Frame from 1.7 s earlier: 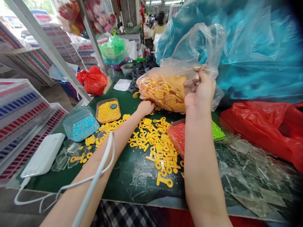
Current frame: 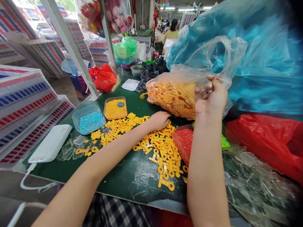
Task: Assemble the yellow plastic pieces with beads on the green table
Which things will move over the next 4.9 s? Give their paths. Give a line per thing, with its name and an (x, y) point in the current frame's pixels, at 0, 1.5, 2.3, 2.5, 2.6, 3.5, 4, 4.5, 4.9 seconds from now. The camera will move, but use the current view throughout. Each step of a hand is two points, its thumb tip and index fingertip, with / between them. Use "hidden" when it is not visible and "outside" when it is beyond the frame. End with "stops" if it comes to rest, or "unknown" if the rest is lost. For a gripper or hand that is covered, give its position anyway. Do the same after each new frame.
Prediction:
tray of red beads: (183, 142) (183, 142) (183, 142) (183, 142) (183, 142) (183, 142) (183, 142) (183, 142) (190, 151)
left hand: (169, 120)/(171, 117) (182, 121)/(179, 116) (187, 121)/(185, 116) (186, 121)/(187, 118) (186, 121)/(186, 119) (183, 126)/(186, 124) unknown
right hand: (218, 72)/(209, 78) (215, 72)/(209, 77) (218, 72)/(210, 77) (218, 72)/(211, 77) (218, 72)/(212, 76) (214, 69)/(207, 78) (164, 96)/(164, 98) (173, 132)/(174, 125) (193, 165)/(201, 157)

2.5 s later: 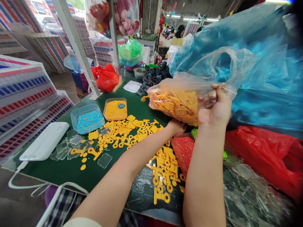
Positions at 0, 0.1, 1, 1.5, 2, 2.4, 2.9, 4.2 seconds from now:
tray of red beads: (183, 151) (183, 151) (183, 151) (183, 151) (183, 151) (188, 160) (198, 167) (212, 172)
left hand: (185, 127)/(186, 124) (185, 127)/(186, 125) (181, 133)/(185, 131) unknown
right hand: (221, 83)/(214, 87) (221, 83)/(215, 87) (218, 81)/(210, 88) (166, 102)/(166, 103) (173, 139)/(174, 131) (191, 174)/(199, 166) (207, 191)/(203, 187) outside

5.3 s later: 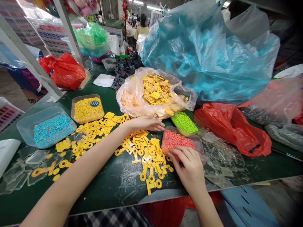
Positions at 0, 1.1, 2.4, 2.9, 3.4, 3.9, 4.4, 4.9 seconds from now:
tray of red beads: (180, 143) (187, 150) (191, 160) (196, 156) (242, 179) (224, 168) (219, 161) (213, 166)
left hand: (161, 121)/(166, 127) (157, 137)/(163, 138) (167, 135)/(166, 136) (174, 138)/(172, 138) (174, 137)/(175, 138) (189, 155)/(190, 155) (172, 134)/(171, 135) (191, 133)/(190, 135)
right hand: (170, 153)/(169, 152) (183, 165)/(181, 164) (187, 180)/(196, 189) (197, 177)/(196, 178) (238, 207)/(241, 211) (224, 196)/(225, 200) (222, 188)/(222, 192) (215, 189)/(214, 193)

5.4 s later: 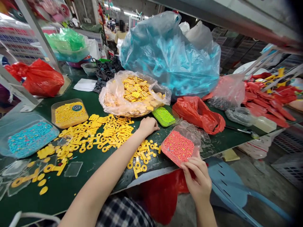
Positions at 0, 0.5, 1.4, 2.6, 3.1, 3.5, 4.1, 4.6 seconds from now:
tray of red beads: (179, 146) (162, 136) (151, 127) stops
left hand: (158, 128)/(156, 129) (156, 112)/(157, 116) (142, 137)/(143, 136) (140, 129)/(138, 131) (142, 125)/(139, 128) (145, 114)/(145, 115) (71, 117)/(80, 116) (91, 135)/(91, 137)
right hand: (182, 164)/(181, 165) (165, 152)/(164, 155) (167, 133)/(165, 132) (153, 110)/(147, 109) (163, 111)/(158, 111) (163, 113)/(159, 113) (152, 111)/(149, 108) (106, 137)/(110, 132)

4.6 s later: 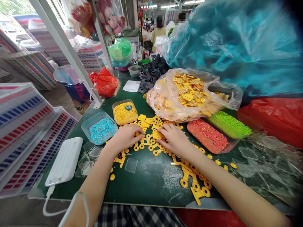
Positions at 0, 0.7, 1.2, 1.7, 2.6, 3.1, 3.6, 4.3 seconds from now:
yellow ridged plastic plate: (158, 135) (152, 172) (152, 155) (154, 155) (149, 160) stops
yellow plastic key with ring end: hidden hidden (141, 135) (146, 143) (141, 157) stops
left hand: (144, 135)/(143, 136) (150, 145)/(148, 135) (150, 137)/(146, 136) (154, 148)/(149, 148) (106, 113)/(107, 115) (115, 130)/(112, 127) (107, 129)/(108, 128) (114, 135)/(112, 132)
right hand: (156, 139)/(158, 134) (154, 181)/(152, 167) (150, 163)/(154, 153) (148, 166)/(157, 151) (149, 165)/(150, 157) stops

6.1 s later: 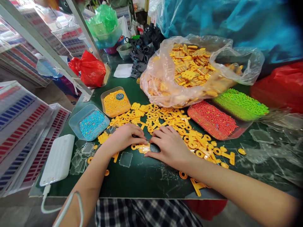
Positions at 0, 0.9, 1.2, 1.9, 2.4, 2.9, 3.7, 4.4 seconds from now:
left hand: (149, 141)/(145, 144) (149, 136)/(146, 139) (104, 107)/(103, 111) (96, 111)/(97, 109) (115, 107)/(109, 113) (115, 106)/(109, 107) (150, 145)/(151, 145) (151, 144)/(152, 145)

